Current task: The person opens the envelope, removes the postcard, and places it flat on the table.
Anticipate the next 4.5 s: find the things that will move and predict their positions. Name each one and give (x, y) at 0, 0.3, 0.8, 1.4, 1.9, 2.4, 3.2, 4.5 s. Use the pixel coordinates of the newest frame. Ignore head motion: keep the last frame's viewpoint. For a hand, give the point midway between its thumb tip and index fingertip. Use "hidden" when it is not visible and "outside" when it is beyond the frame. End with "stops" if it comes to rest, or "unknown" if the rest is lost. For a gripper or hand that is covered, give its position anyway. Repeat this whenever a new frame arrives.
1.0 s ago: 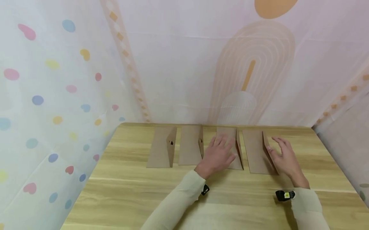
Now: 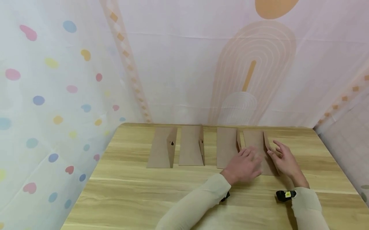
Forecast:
left hand: (253, 163) (258, 165) (259, 167) (257, 170) stops
right hand: (261, 145) (261, 145) (258, 146) (260, 146) (262, 145) (262, 145) (267, 145) (272, 151)

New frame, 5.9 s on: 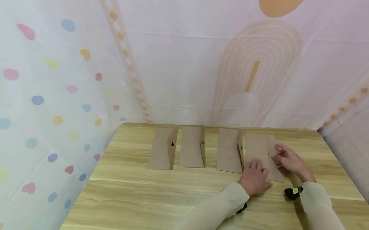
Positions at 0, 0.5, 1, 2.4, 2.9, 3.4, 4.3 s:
left hand: (260, 177) (259, 173) (258, 166) (260, 163) (260, 163) (260, 164) (259, 166)

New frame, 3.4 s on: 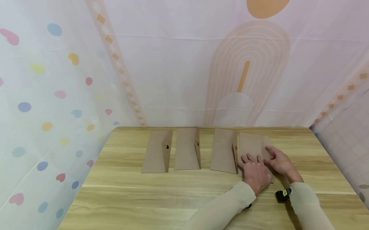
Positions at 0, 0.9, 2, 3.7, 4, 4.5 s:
left hand: (255, 163) (254, 165) (253, 171) unknown

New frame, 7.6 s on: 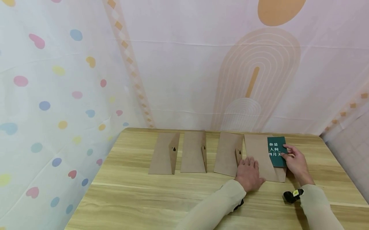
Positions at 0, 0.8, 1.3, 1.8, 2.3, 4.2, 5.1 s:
dark green postcard with white text: (275, 152) (277, 152) (278, 152) (279, 152) (283, 152) (293, 160) (298, 172)
right hand: (273, 148) (276, 148) (277, 147) (278, 148) (279, 147) (289, 155) (294, 166)

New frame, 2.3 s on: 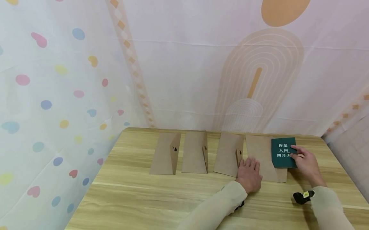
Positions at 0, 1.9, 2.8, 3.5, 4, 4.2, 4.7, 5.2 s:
dark green postcard with white text: (284, 153) (295, 161) (299, 173) (293, 184) (289, 191) (288, 193) (285, 197) (282, 202)
right hand: (281, 148) (291, 156) (295, 167) (289, 179) (285, 186) (283, 188) (281, 192) (280, 198)

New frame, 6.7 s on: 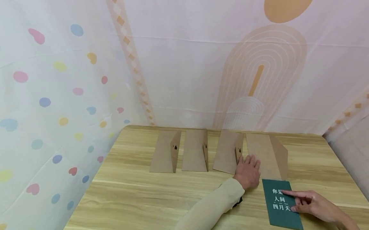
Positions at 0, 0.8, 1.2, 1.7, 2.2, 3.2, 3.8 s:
right hand: (276, 197) (278, 195) (278, 194) (278, 193) (278, 190) (265, 171) unknown

